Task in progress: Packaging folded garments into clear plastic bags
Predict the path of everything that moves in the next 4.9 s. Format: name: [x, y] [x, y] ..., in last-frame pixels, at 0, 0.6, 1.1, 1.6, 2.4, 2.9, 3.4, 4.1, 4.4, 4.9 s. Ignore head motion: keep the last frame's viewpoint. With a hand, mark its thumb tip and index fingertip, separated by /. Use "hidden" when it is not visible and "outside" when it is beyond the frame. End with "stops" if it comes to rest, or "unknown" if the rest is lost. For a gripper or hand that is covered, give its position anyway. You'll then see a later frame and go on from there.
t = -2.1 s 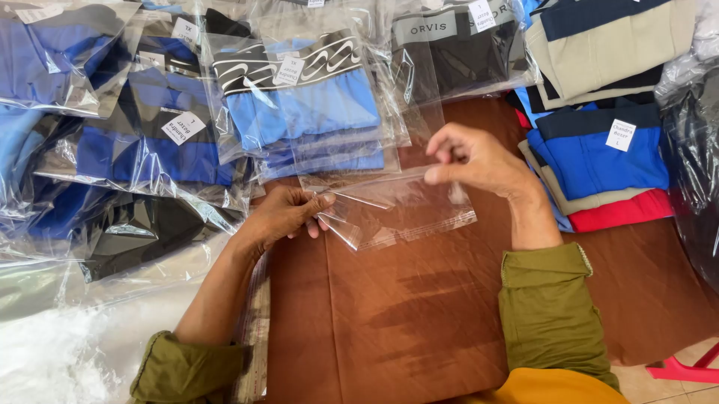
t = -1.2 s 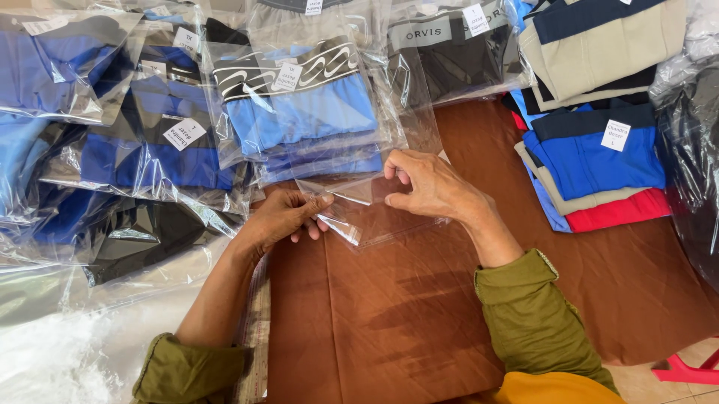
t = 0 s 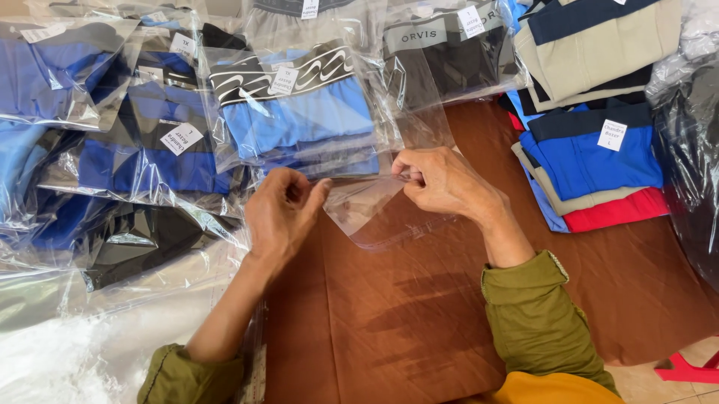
clear plastic bag: [376, 157] [394, 200] [410, 241] [419, 245] [429, 239] [425, 241] [426, 259] [423, 260] stops
beige boxer briefs with navy waistband: [601, 45] [601, 45] [601, 45] [601, 45] [601, 45] [595, 38] [441, 159] [415, 200] [411, 205] [417, 195]
left hand: [328, 183]/[308, 191] [359, 245]/[355, 244] [373, 273]/[364, 269] [383, 283]/[366, 279] [381, 263]/[370, 270] [381, 263]/[372, 267] [379, 266]/[371, 268] [390, 265]/[378, 273] [363, 216]/[353, 257] [383, 236]/[368, 241]
right hand: [414, 186]/[403, 178] [402, 205]/[399, 195] [418, 168]/[422, 148] [393, 192]/[392, 154] [515, 128]/[536, 105] [511, 104]/[532, 77] [414, 214]/[395, 200] [455, 167]/[475, 175] [450, 169]/[472, 158] [445, 156]/[455, 145]

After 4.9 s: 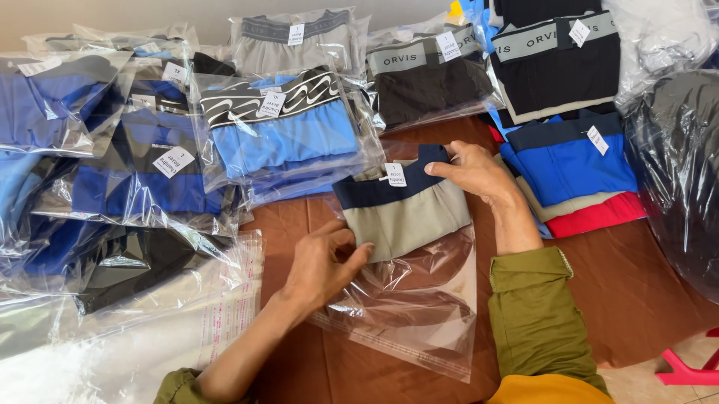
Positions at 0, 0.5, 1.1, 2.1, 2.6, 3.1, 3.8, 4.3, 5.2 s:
clear plastic bag: [404, 269] [400, 269] [407, 273] [410, 281] [409, 279] [405, 283] [405, 283] [400, 275] [413, 288]
beige boxer briefs with navy waistband: [402, 208] [403, 207] [400, 207] [407, 210] [404, 211] [397, 216] [380, 239] [377, 209] [391, 216]
left hand: [371, 249]/[357, 254] [356, 230]/[330, 222] [359, 238]/[345, 226] [363, 256]/[362, 234] [371, 248]/[346, 213] [368, 242]/[355, 229] [363, 234]/[354, 232] [345, 227]/[338, 214] [345, 237]/[349, 225]
right hand: [430, 169]/[439, 159] [429, 168]/[443, 162] [433, 170]/[429, 137] [426, 177]/[412, 142] [423, 174]/[418, 149] [414, 177]/[402, 145] [366, 265]/[378, 234] [399, 227]/[389, 206] [424, 213]/[404, 191]

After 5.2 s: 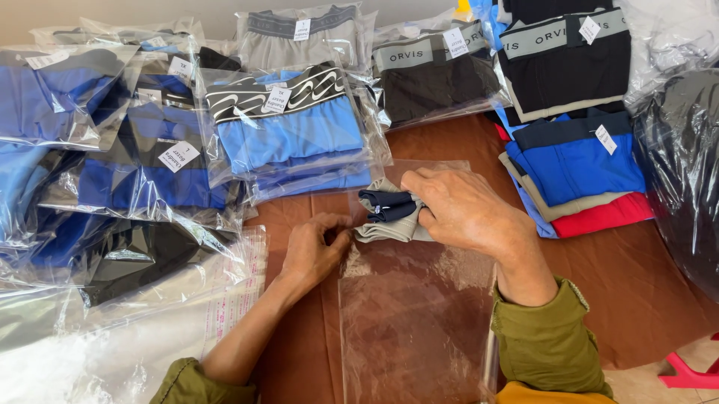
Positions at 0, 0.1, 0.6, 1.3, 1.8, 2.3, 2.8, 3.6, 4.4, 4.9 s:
clear plastic bag: [416, 286] [416, 286] [397, 230] [336, 166] [330, 185] [317, 171] [317, 168] [308, 144] [311, 152] [306, 146]
beige boxer briefs with navy waistband: [395, 213] [396, 211] [410, 184] [436, 172] [424, 197] [414, 195] [418, 205] [391, 178] [411, 206] [378, 217]
left hand: [348, 233]/[352, 222] [346, 230]/[351, 219] [304, 194]/[303, 190] [371, 235]/[371, 213] [376, 259]/[355, 250] [359, 239]/[355, 237] [359, 238]/[351, 220] [315, 215]/[329, 181] [340, 224]/[338, 211] [328, 207]/[337, 182]
right hand: [429, 211]/[408, 189] [432, 210]/[411, 187] [452, 194]/[443, 179] [460, 174]/[459, 157] [438, 192]/[436, 178] [431, 187]/[443, 183] [428, 196]/[436, 195] [413, 176]/[422, 170] [425, 196]/[434, 197] [388, 212]/[396, 206]

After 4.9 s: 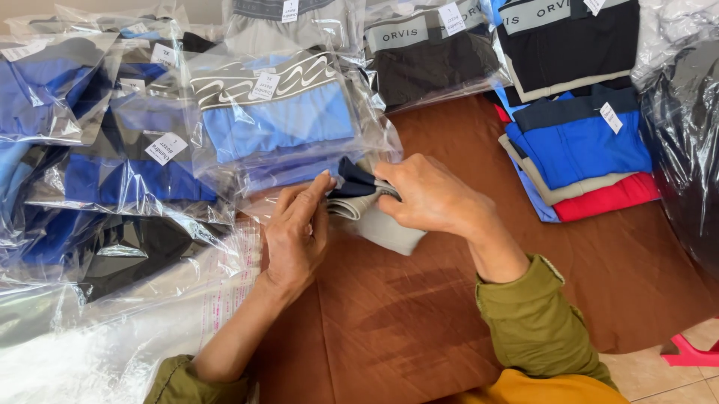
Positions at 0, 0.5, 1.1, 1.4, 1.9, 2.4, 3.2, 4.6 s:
clear plastic bag: [290, 135] [257, 133] [255, 132] [311, 116] [336, 111] [330, 121] [328, 137] [351, 148]
beige boxer briefs with navy waistband: [373, 206] [356, 197] [357, 184] [380, 187] [374, 192] [379, 161] [368, 160] [358, 174]
left hand: [320, 197]/[329, 172] [316, 200]/[331, 177] [329, 210]/[351, 190] [328, 211]/[338, 179] [324, 210]/[273, 163] [349, 238]/[306, 170] [344, 218]/[308, 186] [359, 253]/[375, 226]
right hand: [383, 200]/[391, 194] [361, 191]/[364, 178] [369, 191]/[371, 178] [385, 185]/[391, 176] [389, 178]/[399, 169] [394, 161]/[405, 157] [384, 169]/[396, 152] [359, 168]/[370, 158]

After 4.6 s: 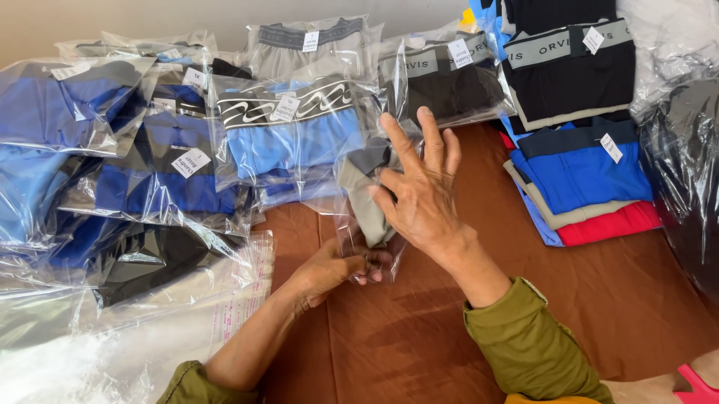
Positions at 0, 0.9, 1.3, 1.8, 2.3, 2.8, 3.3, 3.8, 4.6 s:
clear plastic bag: [365, 168] [366, 177] [363, 180] [366, 183] [361, 180] [363, 189] [358, 198] [360, 200] [359, 214]
beige boxer briefs with navy waistband: [371, 193] [370, 204] [374, 210] [377, 208] [375, 197] [377, 217] [377, 222] [374, 223] [370, 248]
left hand: [368, 268]/[384, 243] [387, 272]/[322, 186] [340, 241]/[323, 181] [338, 238]/[334, 191] [341, 212]/[334, 171] [367, 229]/[364, 187] [385, 253]/[384, 209] [393, 271]/[409, 235] [304, 203]/[290, 232]
right hand: [372, 187]/[383, 178] [389, 222]/[393, 207] [419, 220]/[417, 202] [393, 254]/[398, 257] [351, 220]/[345, 174] [337, 225]/[334, 194] [346, 216]/[303, 198] [367, 251]/[345, 220] [409, 178]/[409, 180]

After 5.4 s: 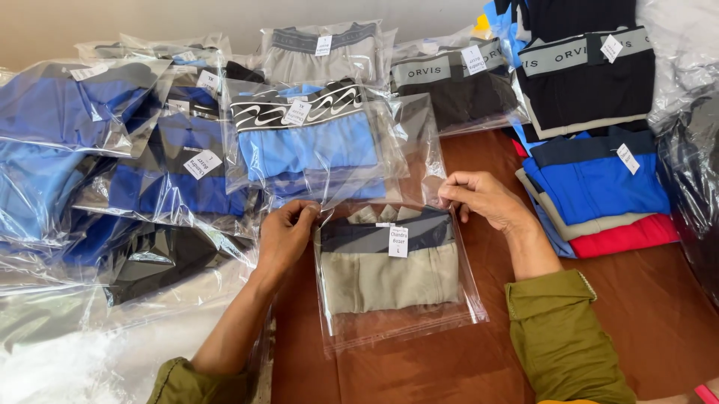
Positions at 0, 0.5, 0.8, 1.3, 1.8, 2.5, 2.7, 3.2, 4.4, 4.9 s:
clear plastic bag: [382, 224] [376, 219] [380, 225] [379, 224] [375, 227] [373, 224] [375, 225] [398, 224] [390, 203] [392, 201]
beige boxer briefs with navy waistband: [388, 260] [381, 256] [390, 262] [389, 263] [387, 267] [385, 263] [385, 264] [400, 265] [395, 241] [393, 240]
left hand: [317, 207]/[323, 210] [304, 201]/[312, 202] [300, 196]/[310, 198] [311, 200]/[316, 197] [295, 192]/[303, 192] [294, 211]/[283, 182] [303, 224]/[293, 223] [321, 213]/[326, 218] [341, 250]/[318, 211] [337, 252]/[316, 206]
right hand: [441, 191]/[439, 195] [436, 198]/[431, 188] [440, 211]/[426, 189] [439, 186]/[436, 192] [437, 195]/[436, 199] [439, 192]/[437, 195] [441, 198]/[444, 210] [461, 201]/[460, 207] [463, 204]/[464, 216] [463, 211]/[464, 218]

